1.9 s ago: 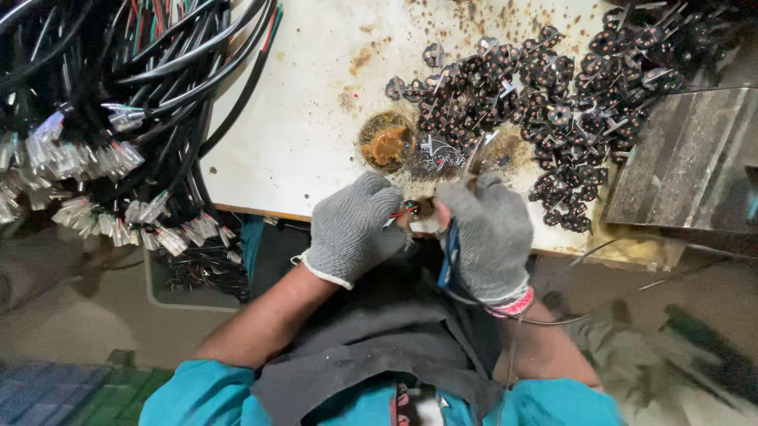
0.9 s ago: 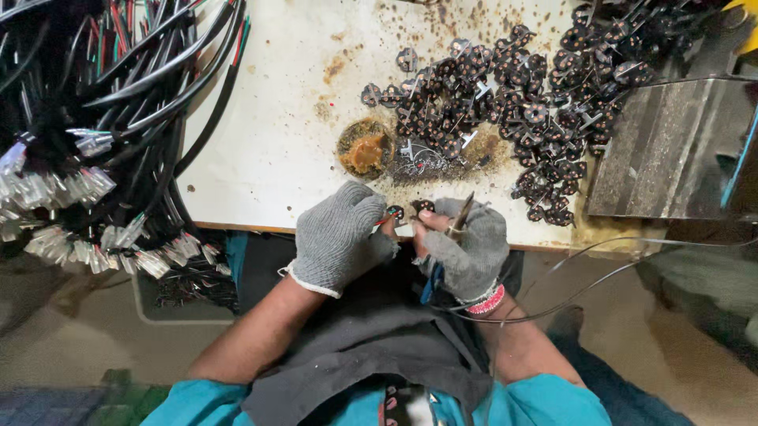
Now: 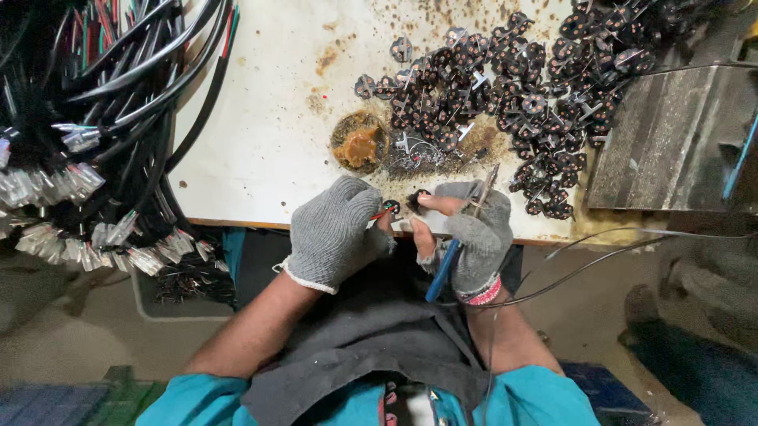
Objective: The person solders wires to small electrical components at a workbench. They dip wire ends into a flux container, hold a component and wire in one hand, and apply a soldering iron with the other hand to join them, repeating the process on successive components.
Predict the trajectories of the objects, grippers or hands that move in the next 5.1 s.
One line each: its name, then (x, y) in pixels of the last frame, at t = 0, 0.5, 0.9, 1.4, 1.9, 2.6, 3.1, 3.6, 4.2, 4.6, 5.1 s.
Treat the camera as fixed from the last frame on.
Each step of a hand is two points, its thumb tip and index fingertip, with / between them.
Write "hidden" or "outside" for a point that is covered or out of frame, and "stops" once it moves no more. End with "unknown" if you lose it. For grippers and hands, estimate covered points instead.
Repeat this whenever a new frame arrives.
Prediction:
blue-handled soldering iron: (458, 239) (467, 246) (493, 241) (473, 286) (453, 269) (489, 315) (458, 372) (478, 370) (477, 342) (472, 305) (461, 260)
black cable with soldered round component: (375, 215) (368, 234) hidden hidden hidden hidden hidden hidden hidden hidden hidden
small round black component: (418, 201) (423, 201) (433, 201) (421, 236) (410, 222) (406, 231) (406, 231) (406, 231) (406, 231) (406, 231) (415, 230)
black cable with red and green wires: (204, 115) (204, 115) (204, 115) (230, 154) (296, 213) (391, 297) (393, 301) (386, 323) (388, 316) (337, 273) (325, 211)
left hand: (387, 216)/(373, 211) (365, 269)/(361, 231) (455, 89)/(472, 30) (248, 199)/(226, 197) outside (398, 344)/(403, 307) (402, 334)/(410, 307) (401, 349)/(396, 340) (403, 335)/(400, 325) (368, 278)/(355, 285) (362, 205)/(348, 209)
right hand: (409, 216)/(423, 207) (412, 243)/(431, 219) (469, 221)/(463, 199) (455, 271)/(452, 265) (429, 253)/(433, 246) (437, 317)/(438, 308) (430, 377)/(424, 352) (422, 371)/(442, 351) (427, 340)/(440, 333) (429, 285)/(436, 286) (429, 247)/(438, 249)

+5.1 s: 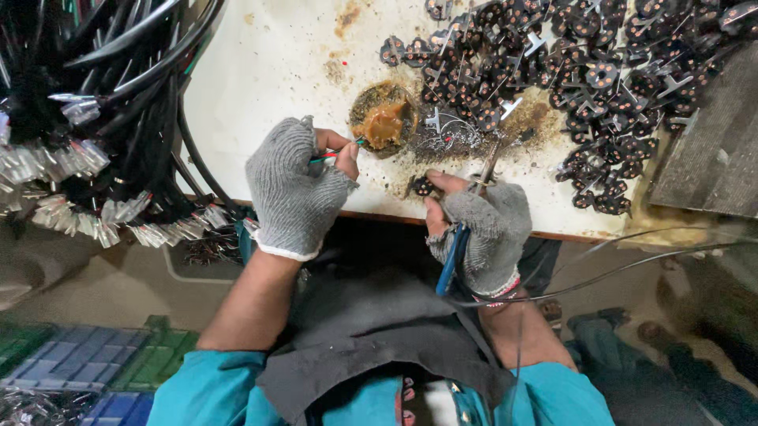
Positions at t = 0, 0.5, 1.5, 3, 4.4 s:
blue-handled soldering iron: (468, 219) (475, 269) (452, 258) (453, 256) (487, 220)
small round black component: (422, 186) (414, 205) (416, 188) (417, 189) (421, 192)
black cable with red and green wires: (322, 159) (388, 222) (400, 211) (403, 212) (410, 214)
left hand: (353, 147)/(335, 150) (389, 231)/(398, 217) (403, 206)/(393, 201) (403, 211)/(393, 202) (411, 205)/(398, 205)
right hand: (432, 202)/(441, 205) (442, 280)/(463, 228) (431, 245)/(446, 255) (434, 252)/(442, 251) (440, 203)/(452, 187)

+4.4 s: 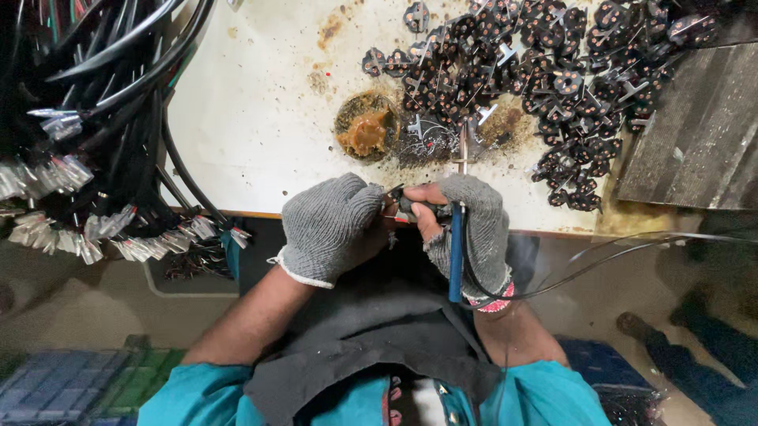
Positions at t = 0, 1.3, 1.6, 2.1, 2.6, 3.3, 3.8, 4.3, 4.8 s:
blue-handled soldering iron: (458, 217) (492, 230) (473, 232) (481, 227) (485, 229) (503, 213) (498, 219) (475, 250) (462, 251)
small round black component: (398, 193) (411, 206) (413, 205) (399, 178) (396, 179) (309, 93) (311, 95) (377, 216) (427, 243)
black cable with red and green wires: (388, 214) (396, 227) (395, 227) (396, 224) (394, 230) (311, 151) (316, 154) (344, 254) (404, 260)
left hand: (389, 206)/(377, 206) (397, 241)/(392, 235) (397, 239)/(393, 228) (395, 235)/(391, 229) (408, 244)/(398, 237) (336, 152)/(322, 155) (339, 152)/(327, 157) (360, 272)/(349, 264) (398, 306)/(393, 292)
right hand: (416, 203)/(426, 187) (421, 230)/(429, 209) (412, 235)/(420, 226) (426, 236)/(474, 204) (427, 235)/(449, 220) (448, 197)/(477, 192) (449, 199)/(491, 194) (419, 239)/(441, 224) (427, 242)/(424, 224)

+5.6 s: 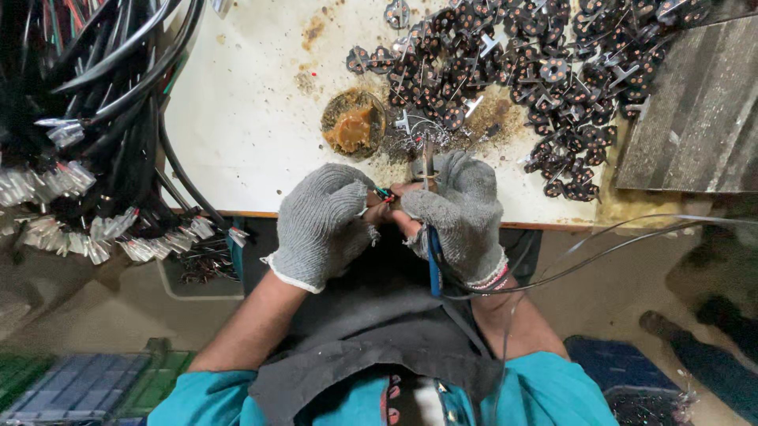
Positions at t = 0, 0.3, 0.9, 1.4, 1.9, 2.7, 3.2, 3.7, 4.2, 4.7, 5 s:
blue-handled soldering iron: (431, 219) (432, 227) (442, 257) (441, 258) (448, 258) (447, 259) (449, 257) (509, 215) (505, 155) (466, 220) (473, 203)
left hand: (382, 211)/(370, 203) (378, 206)/(368, 205) (378, 200)/(369, 194) (382, 196)/(370, 191) (383, 205)/(371, 194) stops
right hand: (396, 216)/(402, 200) (391, 230)/(403, 204) (420, 247)/(418, 234) (424, 246)/(417, 235) (428, 253)/(419, 233) (429, 241)/(421, 234) (429, 247)/(419, 231) (476, 201)/(498, 157) (451, 131)/(506, 105) (438, 199)/(449, 201) (416, 194)/(453, 187)

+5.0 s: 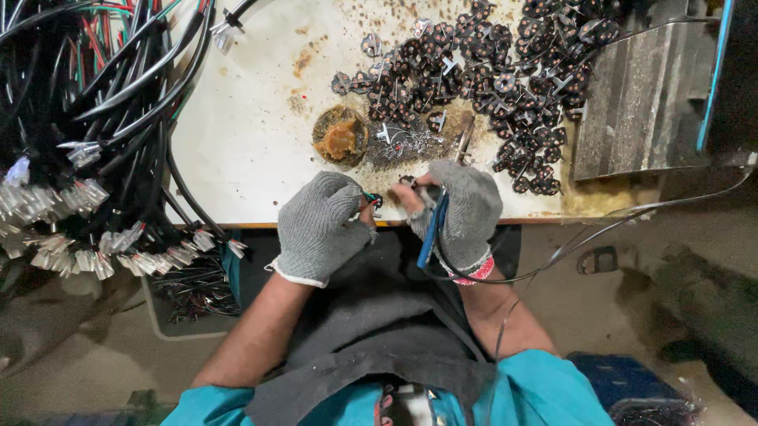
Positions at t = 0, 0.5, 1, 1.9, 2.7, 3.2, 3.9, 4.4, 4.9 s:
blue-handled soldering iron: (445, 196) (427, 219) (424, 197) (435, 208) (449, 195) (446, 188) (448, 207) (462, 266) (467, 277)
black cable with red and green wires: (364, 204) (362, 204) (363, 202) (332, 229) outside outside hidden hidden hidden
small round black component: (407, 183) (391, 200) (398, 190) (406, 181) (406, 181) stops
black cable with red and green wires: hidden hidden hidden hidden hidden (177, 87) (262, 173) (369, 270) (385, 274)
left hand: (368, 206)/(357, 204) (367, 206)/(357, 202) (366, 203)/(356, 198) (336, 240)/(326, 207) (421, 198)/(450, 172) (174, 111)/(155, 102) (275, 210)/(279, 210) (354, 306)/(352, 272) (392, 279)/(384, 272)
right hand: (395, 193)/(426, 184) (404, 208)/(402, 199) (398, 186)/(401, 175) (411, 198)/(406, 187) (430, 180)/(424, 167) (413, 189)/(416, 167) (404, 210)/(415, 183) (401, 262)/(406, 253) (410, 278)/(413, 270)

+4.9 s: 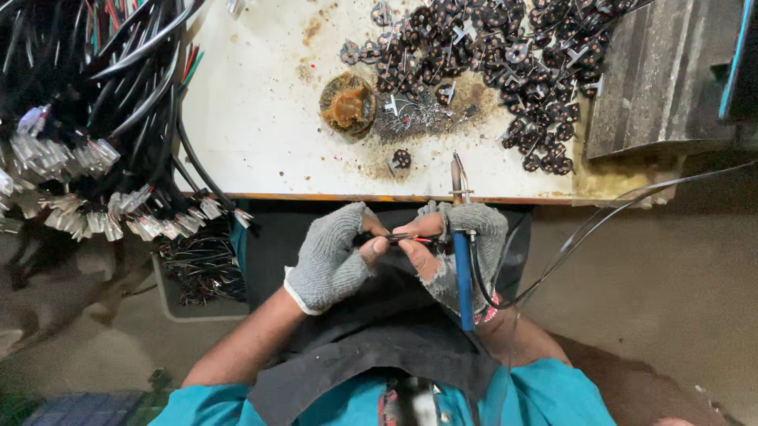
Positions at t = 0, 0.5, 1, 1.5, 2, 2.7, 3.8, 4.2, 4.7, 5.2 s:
blue-handled soldering iron: (461, 243) (443, 253) (454, 237) (462, 229) (453, 236) (454, 224) (466, 241) (452, 216) (450, 218) (456, 211)
black cable with red and green wires: (379, 239) (367, 228) (381, 224) (384, 225) (376, 234) (359, 232) (365, 219) (366, 217) (372, 218) (373, 218)
left hand: (386, 246)/(379, 240) (375, 240)/(376, 222) (380, 219)/(383, 224) (380, 231)/(380, 231) (383, 241)/(375, 231) (386, 244)/(371, 176) (375, 227)/(370, 220) (378, 222)/(370, 220) (384, 228)/(375, 218) (383, 229)/(375, 218)
right hand: (403, 243)/(406, 234) (400, 249)/(400, 240) (397, 229)/(405, 223) (404, 227)/(412, 225) (397, 236)/(405, 234) (393, 234)/(406, 229) (405, 219)/(411, 220) (388, 225)/(420, 200) (395, 210)/(407, 216) (398, 215)/(407, 213)

